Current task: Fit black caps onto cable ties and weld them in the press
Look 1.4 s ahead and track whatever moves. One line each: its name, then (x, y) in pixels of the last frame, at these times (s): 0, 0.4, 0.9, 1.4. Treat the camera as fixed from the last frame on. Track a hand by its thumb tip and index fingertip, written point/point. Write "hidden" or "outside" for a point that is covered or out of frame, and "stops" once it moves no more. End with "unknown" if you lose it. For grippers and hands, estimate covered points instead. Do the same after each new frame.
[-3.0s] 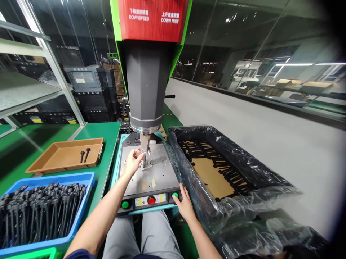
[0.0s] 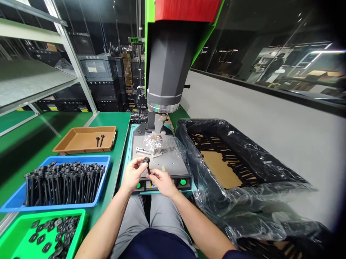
black cable tie with cap: (148, 167) (143, 167) (107, 174) (4, 192)
left hand: (148, 164)/(147, 159) (145, 167)/(143, 164) (116, 178)/(117, 181) (13, 194)/(14, 191)
right hand: (149, 175)/(147, 176) (142, 180)/(144, 179) (133, 185)/(134, 180) (138, 190)/(140, 188)

